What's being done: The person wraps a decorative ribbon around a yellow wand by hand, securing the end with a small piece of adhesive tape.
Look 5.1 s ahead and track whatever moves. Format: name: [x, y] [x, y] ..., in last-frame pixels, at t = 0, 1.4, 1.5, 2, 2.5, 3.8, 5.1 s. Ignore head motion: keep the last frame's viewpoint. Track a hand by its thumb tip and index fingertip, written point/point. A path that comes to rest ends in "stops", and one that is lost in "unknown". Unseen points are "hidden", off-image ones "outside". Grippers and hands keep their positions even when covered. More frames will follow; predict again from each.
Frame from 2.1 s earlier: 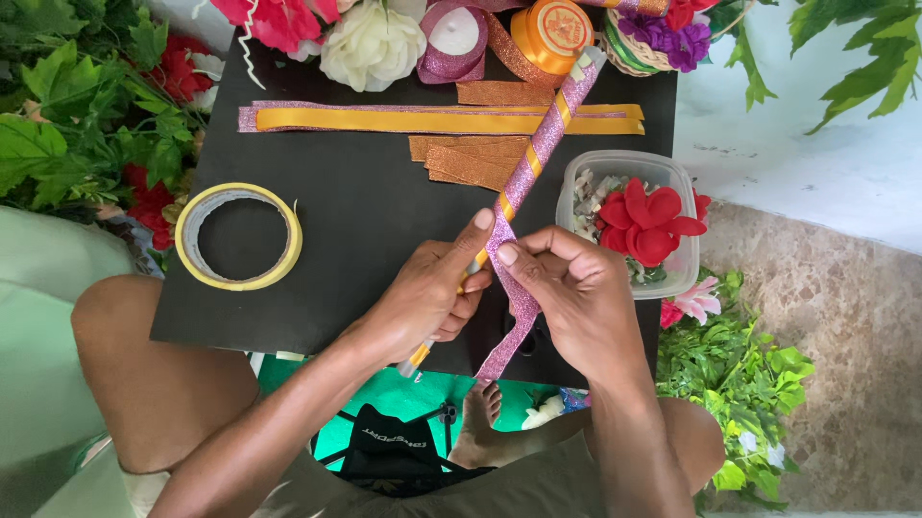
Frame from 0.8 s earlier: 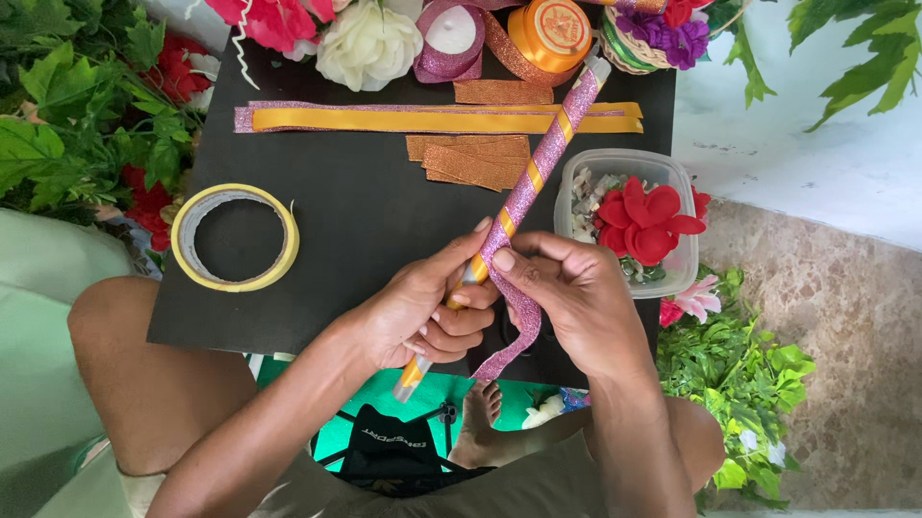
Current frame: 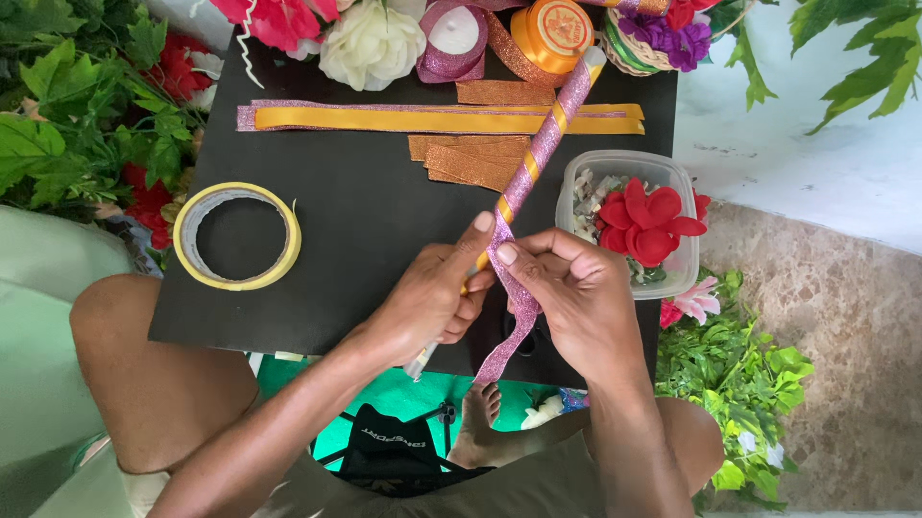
yellow wand with pink spiral stripes: [506, 213] [513, 216] [518, 216] [515, 216] [507, 201] [531, 205] [517, 202]
left hand: [490, 212]/[475, 282] [487, 213]/[471, 292] [494, 214]/[483, 294] [495, 220]/[481, 292] [480, 205]/[473, 280] [505, 221]/[504, 301] [489, 211]/[467, 289]

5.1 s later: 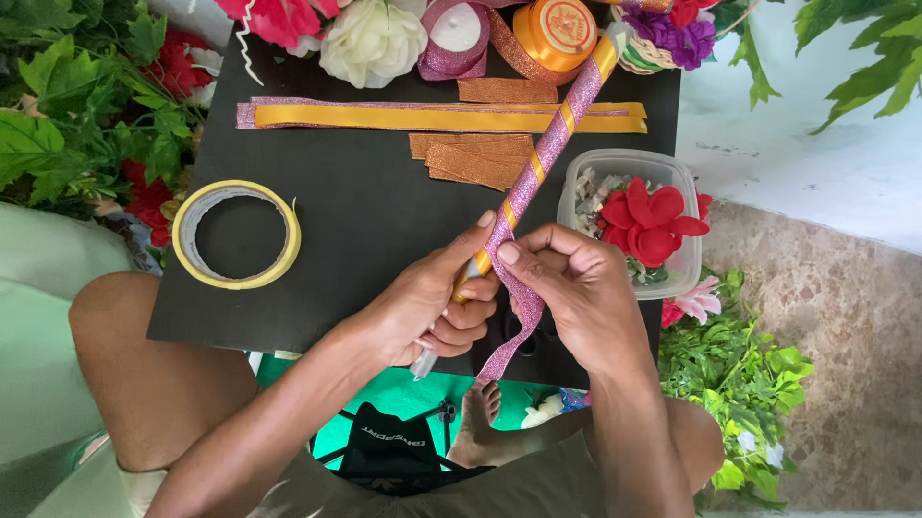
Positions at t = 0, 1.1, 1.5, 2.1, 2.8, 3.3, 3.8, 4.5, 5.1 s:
yellow wand with pink spiral stripes: [519, 201] [534, 193] [522, 184] [519, 191] [530, 203] [544, 186] [534, 181] [541, 186] [547, 182]
left hand: [490, 210]/[468, 289] [489, 235]/[478, 281] [478, 215]/[473, 282] [487, 208]/[469, 285] [498, 215]/[490, 306] [506, 227]/[489, 296] [487, 221]/[478, 288] [497, 219]/[474, 296] [494, 221]/[481, 304]
right hand: [511, 254]/[508, 264] [508, 246]/[500, 245] [505, 251]/[500, 261] [504, 250]/[503, 258] [505, 252]/[502, 256] [518, 250]/[512, 247] [506, 249]/[501, 257] [518, 254]/[517, 266] [511, 251]/[505, 255]

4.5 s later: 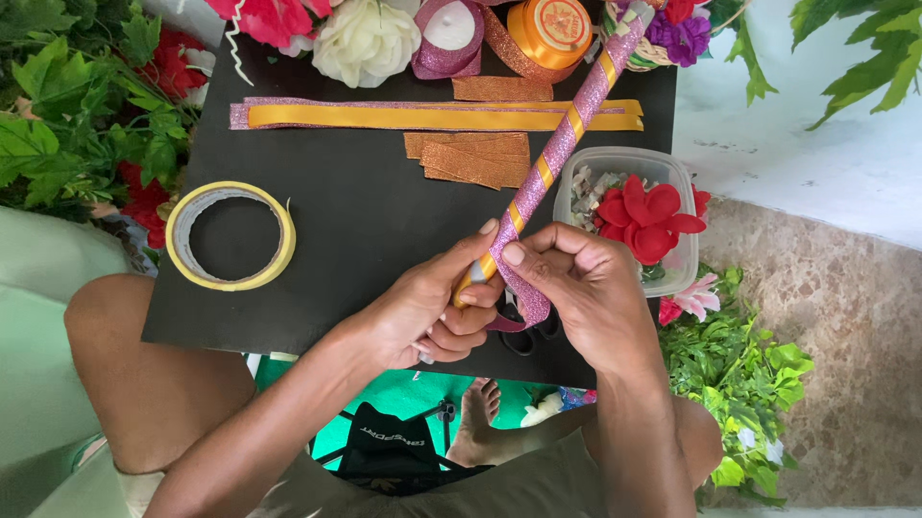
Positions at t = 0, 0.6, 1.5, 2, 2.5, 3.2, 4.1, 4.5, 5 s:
yellow wand with pink spiral stripes: [536, 184] [541, 180] [548, 170] [534, 167] [537, 171] [544, 170] [532, 155] [535, 158] [547, 164]
left hand: [492, 218]/[469, 295] [488, 220]/[476, 303] [489, 228]/[477, 289] [472, 236]/[471, 283] [483, 217]/[468, 291] [489, 209]/[486, 300] [472, 216]/[464, 280] [483, 212]/[469, 285] [483, 216]/[463, 297]
right hand: [513, 252]/[513, 265] [506, 250]/[500, 254] [510, 251]/[506, 250] [495, 247]/[491, 258] [500, 247]/[504, 264] [503, 246]/[497, 255] [504, 243]/[497, 253] [500, 247]/[499, 260] [502, 250]/[497, 252]

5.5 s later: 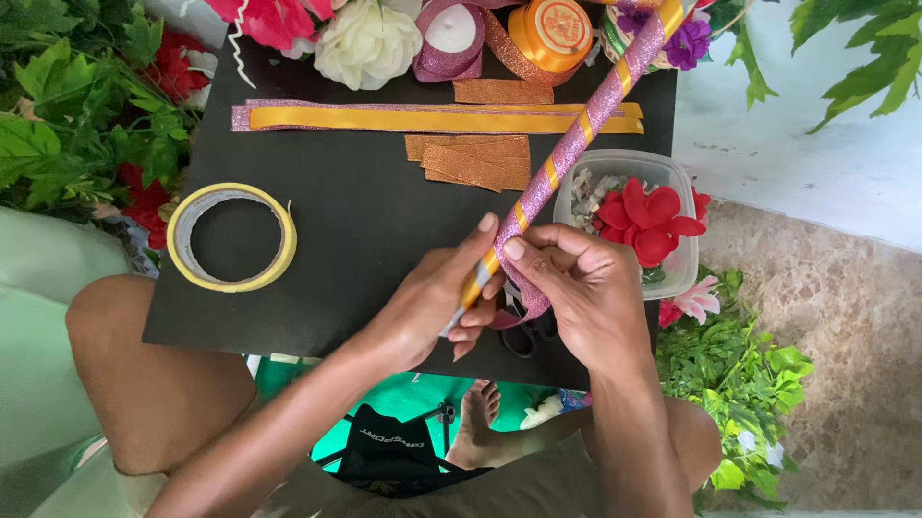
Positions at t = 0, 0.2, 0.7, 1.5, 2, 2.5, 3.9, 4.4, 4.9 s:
yellow wand with pink spiral stripes: [563, 161] [565, 157] [540, 152] [558, 150] [565, 154] [556, 150] [556, 156] [568, 150] [553, 149]
left hand: [494, 213]/[496, 293] [494, 224]/[485, 294] [477, 214]/[467, 283] [485, 216]/[460, 293] [498, 216]/[498, 296] [489, 220]/[471, 290] [492, 216]/[471, 294] [496, 223]/[479, 297] [488, 217]/[464, 288]
right hand: [502, 242]/[498, 246] [504, 245]/[497, 249] [497, 249]/[494, 257] [493, 253]/[495, 247] [483, 252]/[482, 253] [495, 249]/[493, 250] stops

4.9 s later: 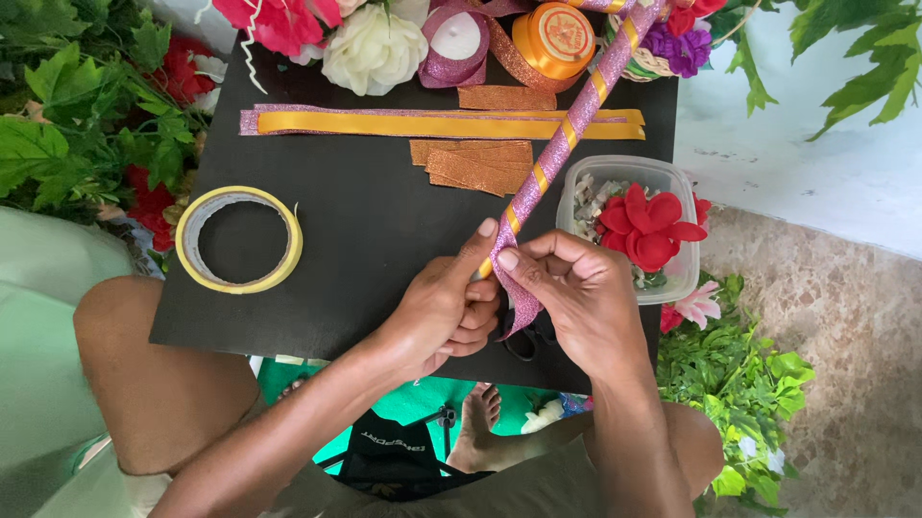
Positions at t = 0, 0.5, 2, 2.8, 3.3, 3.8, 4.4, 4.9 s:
yellow wand with pink spiral stripes: [556, 154] [553, 151] [486, 163] [395, 115] [396, 126] [394, 131] [371, 165] [360, 163]
pink glitter ribbon: [523, 301] [522, 300] [513, 304] [498, 211] [527, 240] [548, 236] [556, 228] [551, 222]
left hand: [491, 221]/[467, 291] [486, 214]/[461, 288] [487, 271]/[487, 269] [459, 217]/[468, 221] [474, 228]/[477, 226] [478, 228]/[479, 232] [466, 203]/[470, 222] [470, 213]/[478, 216]
right hand: [501, 257]/[501, 265] [498, 252]/[499, 263] [501, 274]/[497, 267] [481, 264]/[469, 240] [490, 250]/[501, 229] [508, 237]/[511, 241] [504, 227]/[511, 227] [509, 228]/[510, 233]

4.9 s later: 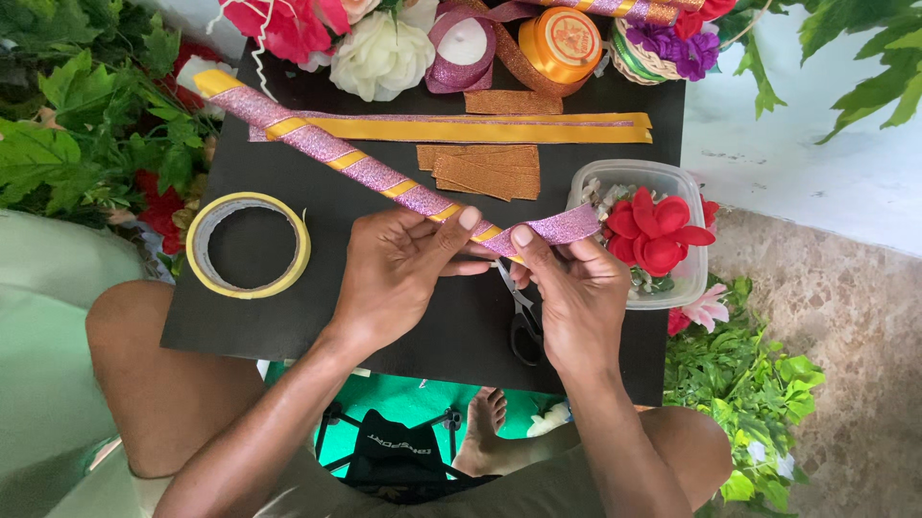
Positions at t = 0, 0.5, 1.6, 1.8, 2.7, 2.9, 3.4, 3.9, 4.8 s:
yellow wand with pink spiral stripes: [367, 170] [359, 185] [350, 191] [351, 191] [353, 192] [352, 192] [348, 198] [354, 201] [345, 208]
left hand: [477, 219]/[485, 222] [476, 205]/[492, 221] [466, 226]/[479, 224] [468, 231]/[483, 223] [480, 229]/[487, 232] [478, 231]/[483, 234] [474, 240]/[484, 235] [485, 236]/[495, 233] [480, 251]/[485, 238]
right hand: [515, 233]/[517, 239] [514, 236]/[519, 239] [502, 249]/[505, 245] stops

